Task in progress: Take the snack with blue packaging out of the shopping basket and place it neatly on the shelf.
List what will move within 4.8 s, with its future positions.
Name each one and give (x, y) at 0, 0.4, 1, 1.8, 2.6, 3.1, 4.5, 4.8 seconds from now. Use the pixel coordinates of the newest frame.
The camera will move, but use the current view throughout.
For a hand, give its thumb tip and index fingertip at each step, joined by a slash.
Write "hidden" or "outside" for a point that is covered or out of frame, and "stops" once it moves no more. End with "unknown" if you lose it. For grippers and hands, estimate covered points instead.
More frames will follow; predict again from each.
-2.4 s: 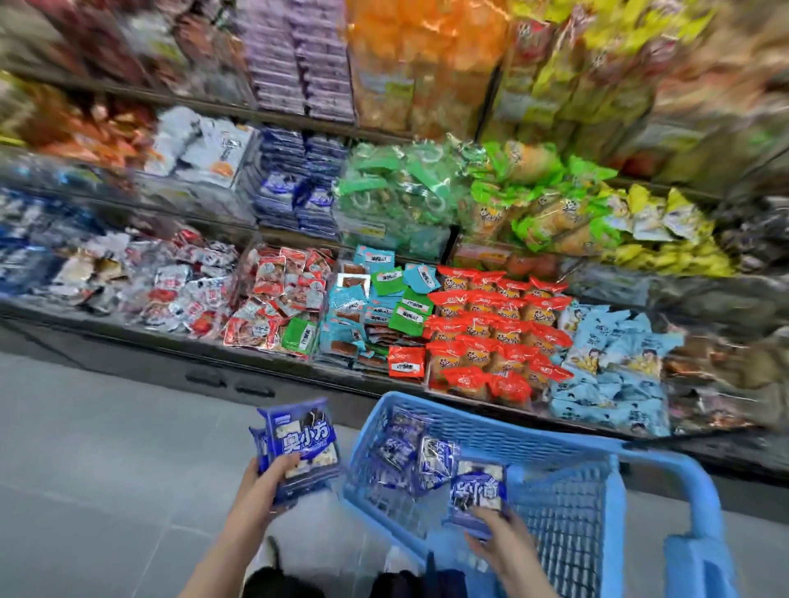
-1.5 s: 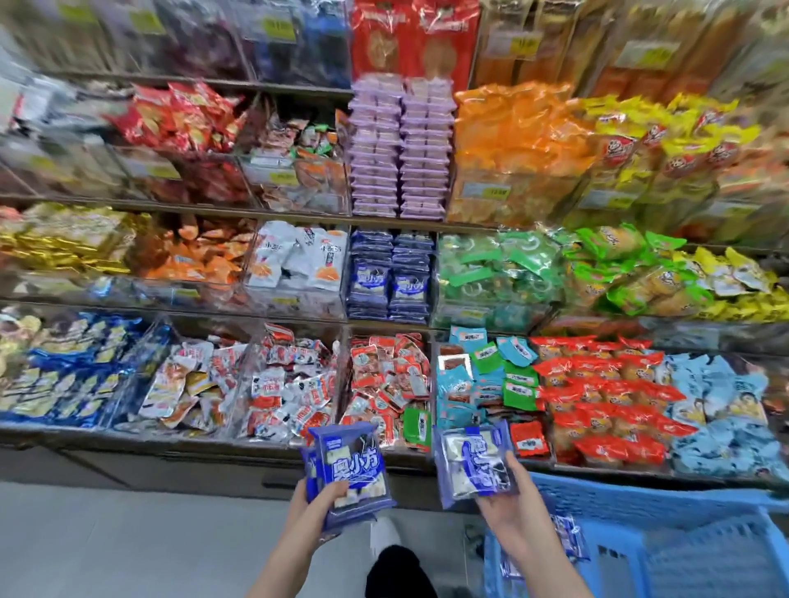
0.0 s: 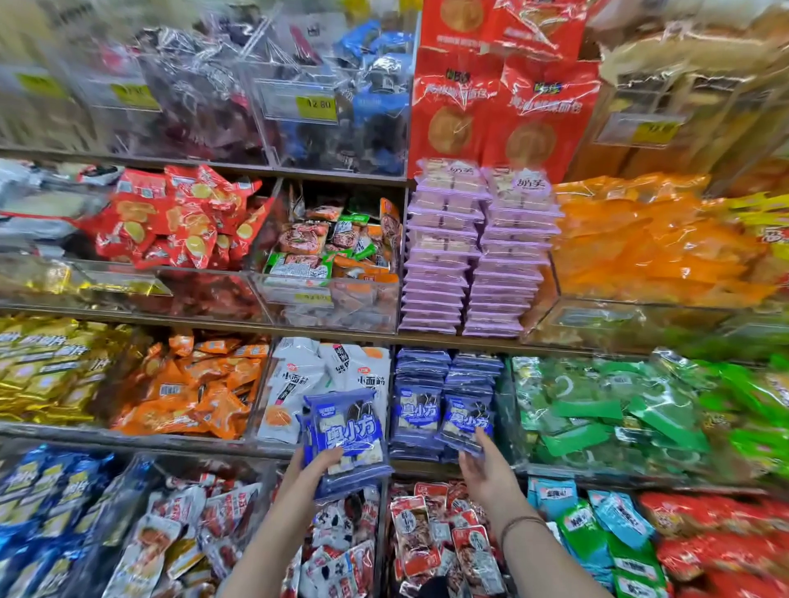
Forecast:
bunch of blue snack packets: (346, 439) (344, 443) (353, 437) (346, 436) (342, 453) (345, 454) (423, 398) (423, 398)
blue snack packet: hidden hidden (421, 420) (419, 404) (419, 404) (419, 404) hidden hidden
left hand: (342, 448)/(321, 429) (345, 448)/(324, 434) (339, 432)/(319, 428) (323, 425)/(313, 435) (319, 441)/(311, 441) (323, 445)/(318, 443) (358, 512)/(343, 453) outside

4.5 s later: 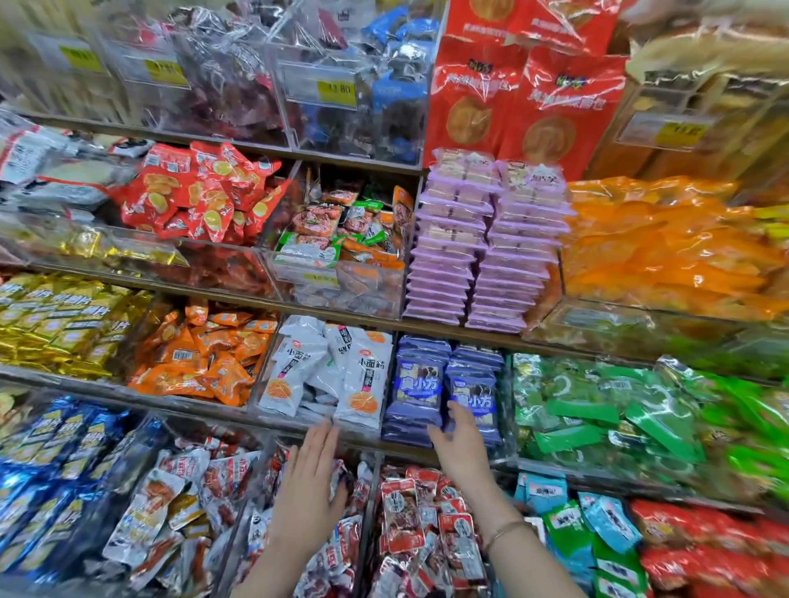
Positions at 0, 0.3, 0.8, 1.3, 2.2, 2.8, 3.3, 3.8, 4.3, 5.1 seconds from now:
left hand: (345, 483)/(336, 427) (351, 592)/(347, 574) outside outside outside outside outside outside outside outside
right hand: (429, 421)/(446, 398) (463, 559)/(457, 555) outside outside outside outside outside outside outside outside

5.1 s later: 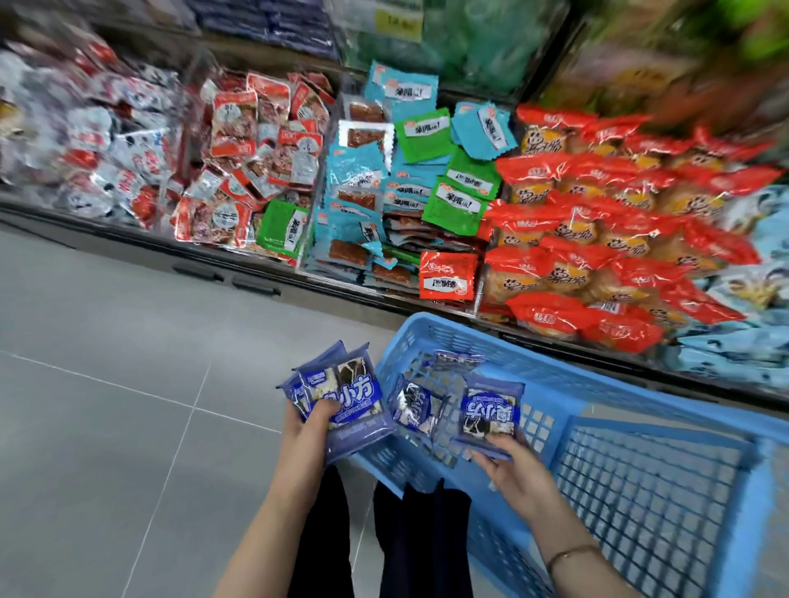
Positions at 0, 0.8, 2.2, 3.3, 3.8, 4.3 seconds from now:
bunch of blue snack packets: (340, 397) outside outside outside outside outside
blue snack packet: (488, 414) (224, 380) outside outside hidden hidden
left hand: (336, 404)/(332, 384) outside outside outside outside outside
right hand: (483, 437)/(489, 434) (284, 363)/(259, 371) outside outside outside outside

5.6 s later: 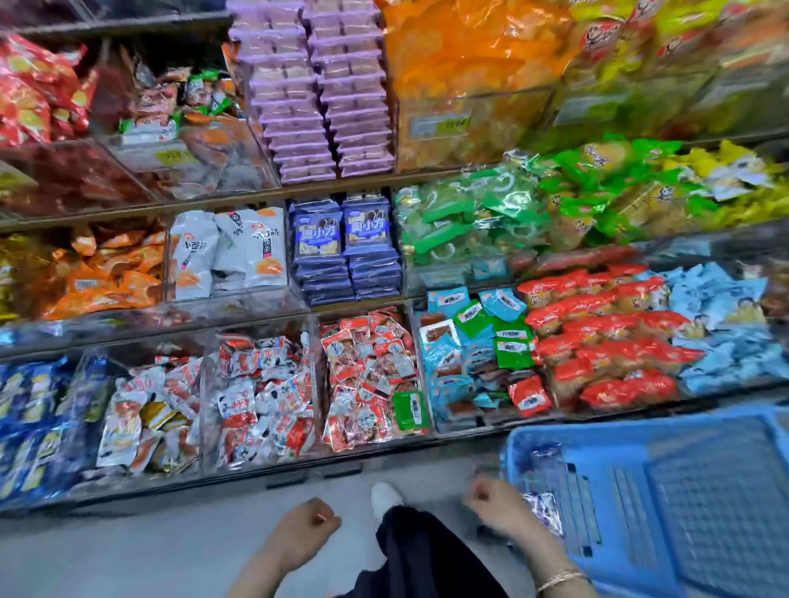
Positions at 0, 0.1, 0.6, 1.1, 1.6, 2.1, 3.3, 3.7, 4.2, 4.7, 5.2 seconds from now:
blue snack packet: (542, 512) (542, 512) (542, 512) (542, 512) (538, 522) (530, 479) (497, 493) (419, 542) (286, 511) (285, 343) (304, 208)
blue snack packet: (542, 453) (542, 453) (542, 453) (542, 453) (542, 453) (542, 453) (593, 491) (571, 486) (437, 429) (410, 316) (362, 218)
left hand: (341, 517)/(334, 524) (350, 556)/(343, 563) outside/(427, 592) (519, 494)/(511, 487) (520, 487)/(516, 491) (533, 483)/(524, 471) (494, 502)/(499, 501) (403, 547)/(411, 538) (264, 520)/(274, 502) (271, 351)/(255, 339) (300, 221)/(291, 215)
right hand: (468, 499)/(472, 504) (489, 541)/(488, 549) (610, 584)/(601, 585) (578, 533)/(572, 530) (545, 515)/(539, 499) (536, 483)/(528, 478) (605, 509)/(606, 505) (579, 501)/(570, 483) (440, 463)/(442, 448) (402, 308)/(411, 301) (367, 204)/(377, 194)

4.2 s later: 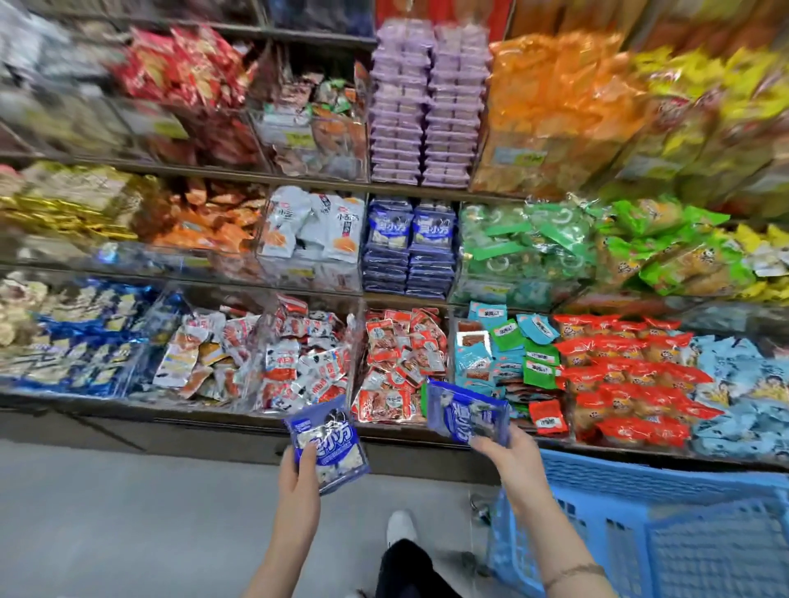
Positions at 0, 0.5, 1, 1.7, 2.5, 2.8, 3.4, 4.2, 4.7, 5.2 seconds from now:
blue snack packet: (328, 444) (352, 309) (390, 205) (392, 214) stops
blue snack packet: (467, 414) (458, 313) (431, 222) (437, 227) stops
left hand: (310, 445)/(317, 436) (340, 312)/(326, 302) (385, 215)/(377, 209) (392, 258)/(399, 216) (396, 258)/(401, 209) (410, 261)/(406, 205) (440, 229)/(444, 200) (439, 231)/(448, 204) (442, 228)/(449, 199) (398, 219)/(403, 202)
right hand: (467, 440)/(471, 427) (459, 303)/(463, 303) (443, 214)/(451, 209) (424, 262)/(433, 213) (431, 258)/(433, 207) (429, 263)/(431, 255) (427, 268)/(421, 270) (444, 266)/(428, 264) (443, 275)/(430, 269) (387, 268)/(378, 259)

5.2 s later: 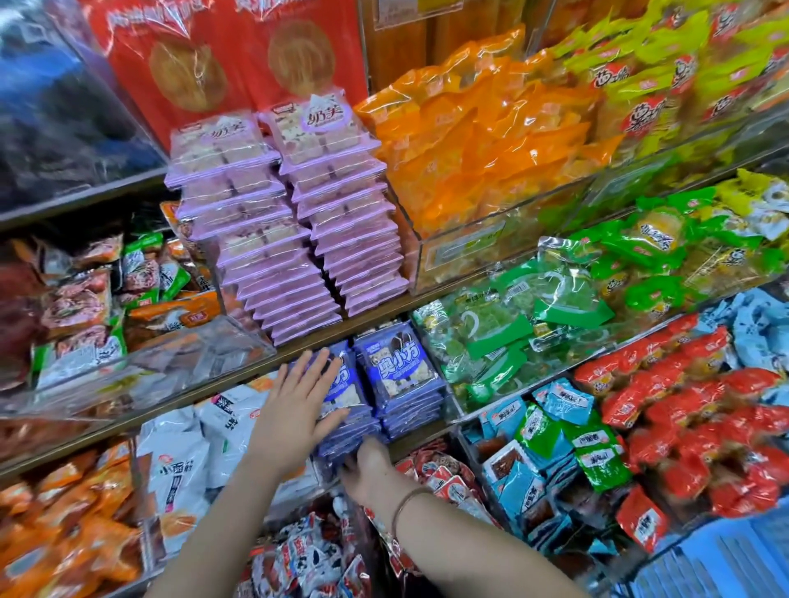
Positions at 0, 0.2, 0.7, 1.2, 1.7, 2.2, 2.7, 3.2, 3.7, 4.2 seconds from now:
left hand: (346, 406)/(335, 354) (342, 412)/(330, 356) (344, 464)/(300, 425) (324, 434)/(307, 415) (316, 436)/(311, 430) (376, 433)/(342, 358) (379, 419)/(337, 346) (352, 370)/(320, 339) (316, 227)/(240, 95) (301, 211)/(248, 98)
right hand: (356, 432)/(337, 428) (368, 452)/(361, 453) (362, 442)/(323, 388) (368, 419)/(326, 380) (373, 415)/(330, 375) (404, 420)/(370, 346) (395, 408)/(362, 330) (375, 370)/(347, 307) (334, 218)/(280, 94) (319, 209)/(286, 100)

